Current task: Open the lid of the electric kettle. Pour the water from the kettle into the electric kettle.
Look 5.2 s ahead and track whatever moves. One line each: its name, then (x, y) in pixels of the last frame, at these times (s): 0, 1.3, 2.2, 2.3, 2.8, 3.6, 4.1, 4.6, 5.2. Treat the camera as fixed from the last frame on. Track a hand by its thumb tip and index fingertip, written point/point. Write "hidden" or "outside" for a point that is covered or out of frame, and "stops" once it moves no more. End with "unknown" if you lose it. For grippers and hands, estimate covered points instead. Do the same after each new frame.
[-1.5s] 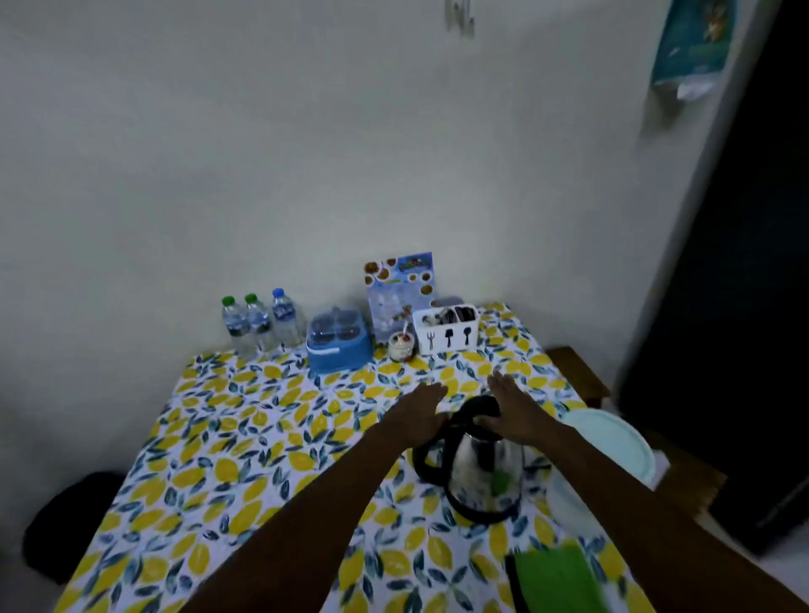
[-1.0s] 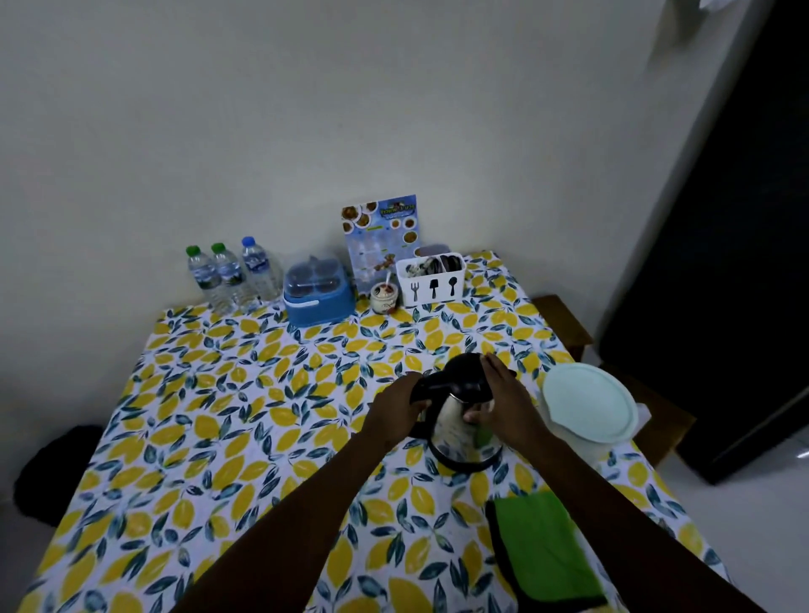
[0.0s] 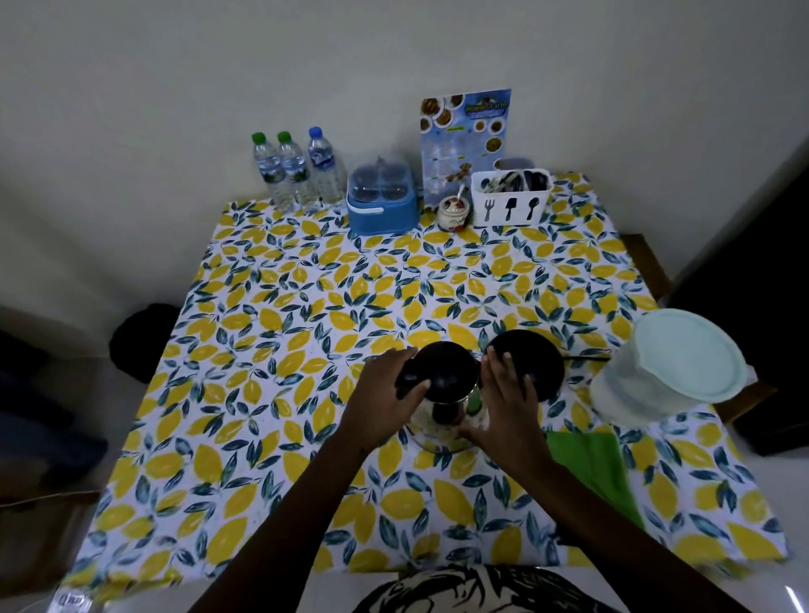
plastic pitcher with mint lid: (667, 369) (667, 369) (664, 360) (659, 364) (626, 374) (533, 345) (528, 349) (532, 355) (530, 356)
left hand: (433, 380)/(419, 348) (442, 360)/(434, 325) (689, 413)/(695, 360) (682, 414)/(695, 361) (648, 414)/(660, 346) (547, 392)/(509, 305) (537, 391)/(486, 315) stops
right hand: (450, 422)/(483, 362) (497, 408)/(522, 352) (761, 366)/(738, 368) (754, 359)/(727, 374) (698, 362)/(703, 395) (547, 292)/(578, 315) (522, 291)/(555, 316) (525, 297)/(549, 314) (515, 295)/(545, 312)

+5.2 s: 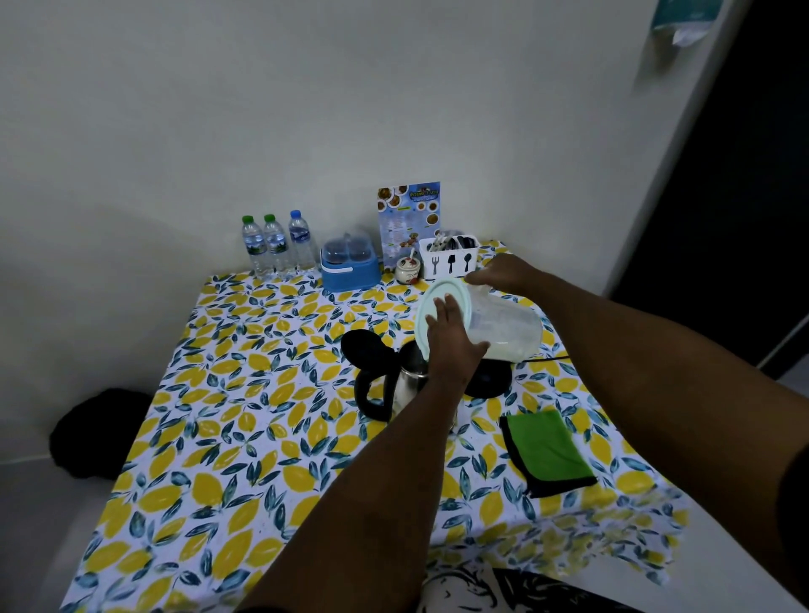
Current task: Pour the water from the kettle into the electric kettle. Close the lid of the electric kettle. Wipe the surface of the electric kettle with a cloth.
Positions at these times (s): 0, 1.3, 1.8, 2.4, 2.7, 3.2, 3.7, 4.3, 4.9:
steel electric kettle with black lid and handle: (407, 384) (407, 384) (407, 384) (407, 384) (407, 384) (423, 398) (426, 400) (413, 388) (413, 388)
plastic pitcher with mint lid: (482, 327) (553, 351) (565, 340) stops
green cloth with black edge: (546, 450) (546, 450) (546, 450) (546, 450) (546, 450) (546, 450) (546, 450) (547, 445) (509, 398)
left hand: (488, 346)/(444, 298) (552, 368)/(578, 330) (574, 359)/(584, 329) (472, 346)/(470, 323) (369, 347)/(350, 325) (445, 355)/(433, 329) (443, 359)/(436, 338) (500, 435)/(498, 415) (473, 392)/(468, 371)
right hand: (465, 282)/(485, 291) (594, 336)/(584, 336) (605, 328)/(594, 341) (509, 367)/(527, 334) (441, 399)/(462, 349) (443, 394)/(463, 353) (450, 395)/(463, 354) (518, 451)/(529, 431) (509, 391)/(509, 378)

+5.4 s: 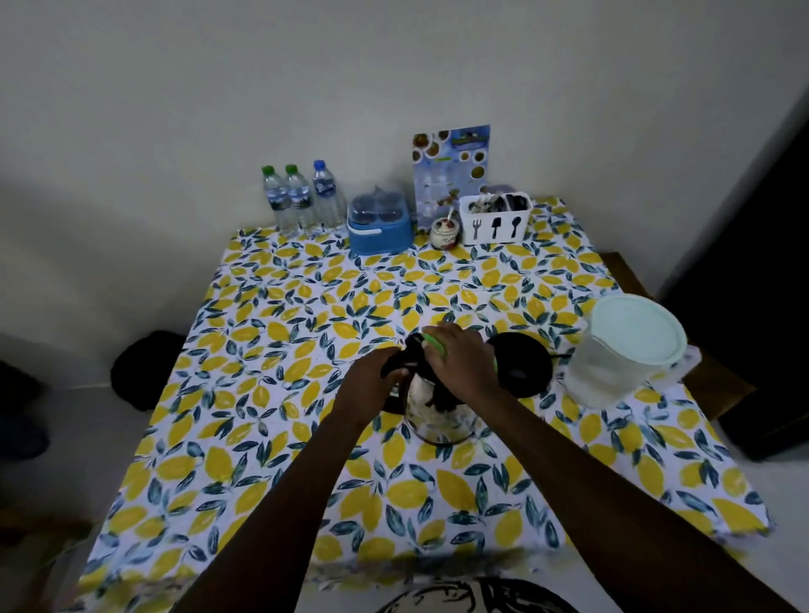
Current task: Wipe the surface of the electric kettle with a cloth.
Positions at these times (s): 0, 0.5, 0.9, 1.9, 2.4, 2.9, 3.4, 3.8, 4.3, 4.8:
steel electric kettle with black lid and handle: (434, 398) (434, 402) (441, 390) (442, 383) (443, 391) (443, 392) (444, 381) (442, 383) (436, 387) (433, 355)
green cloth with black edge: (436, 354) (454, 355) (446, 352) (457, 388) (480, 373) (484, 380) (419, 413) (438, 414) (468, 414) (483, 381)
left hand: (415, 364)/(403, 356) (401, 374)/(398, 359) (408, 375)/(404, 348) (403, 379)/(413, 355) (401, 380)/(411, 355) (403, 378)/(410, 353) (396, 378)/(407, 349) (395, 379)/(405, 348) (405, 379)/(400, 366) (395, 349)/(392, 340)
right hand: (431, 341)/(431, 330) (411, 352)/(424, 343) (424, 329)/(430, 343) (469, 380)/(483, 375) (486, 333)/(465, 351) (476, 342)/(464, 351) (440, 389)/(437, 398) (480, 390)/(459, 388) (479, 401)/(470, 402) (488, 382)/(481, 385)

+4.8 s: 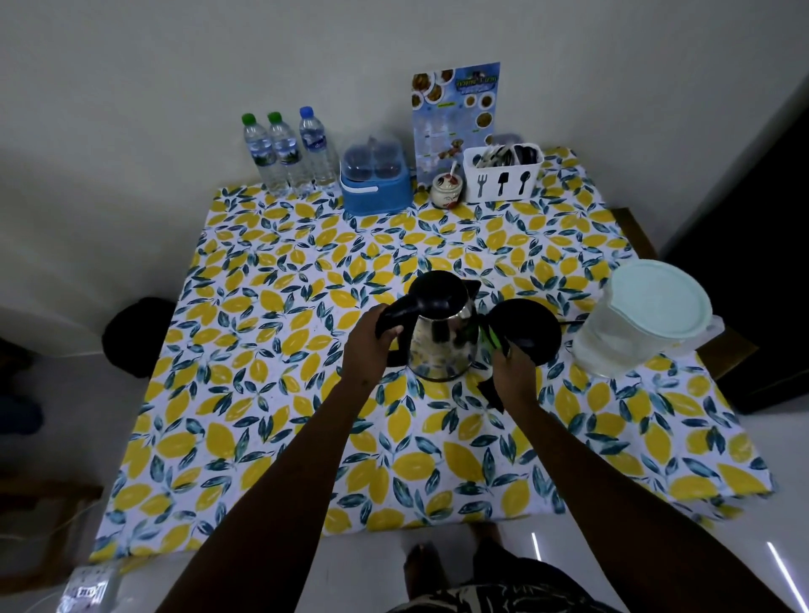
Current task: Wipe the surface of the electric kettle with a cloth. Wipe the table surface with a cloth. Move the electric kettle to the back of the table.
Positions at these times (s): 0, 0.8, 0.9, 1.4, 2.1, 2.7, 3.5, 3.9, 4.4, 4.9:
steel electric kettle with black lid and handle: (439, 326) (439, 320) (439, 320) (439, 320) (439, 320) (439, 320) (439, 320) (436, 323) (438, 323) (525, 290)
green cloth with black edge: (494, 356) (441, 401) (445, 404) (502, 415) (559, 385) (579, 393) (639, 410) stops
left hand: (399, 323)/(395, 313) (395, 447)/(376, 407) (396, 448)/(376, 407) (442, 447)/(428, 406) (491, 437)/(473, 390) (492, 436)/(475, 389) (513, 394)/(493, 365) (409, 322)/(399, 301) (406, 316)/(399, 297) (498, 272)/(492, 262)
right hand: (497, 354)/(490, 359) (409, 428)/(406, 403) (421, 430)/(417, 404) (481, 420)/(483, 402) (531, 402)/(530, 375) (546, 405)/(545, 384) (535, 392)/(539, 358) (449, 341)/(463, 276) (439, 331)/(456, 267) (525, 296)/(556, 235)

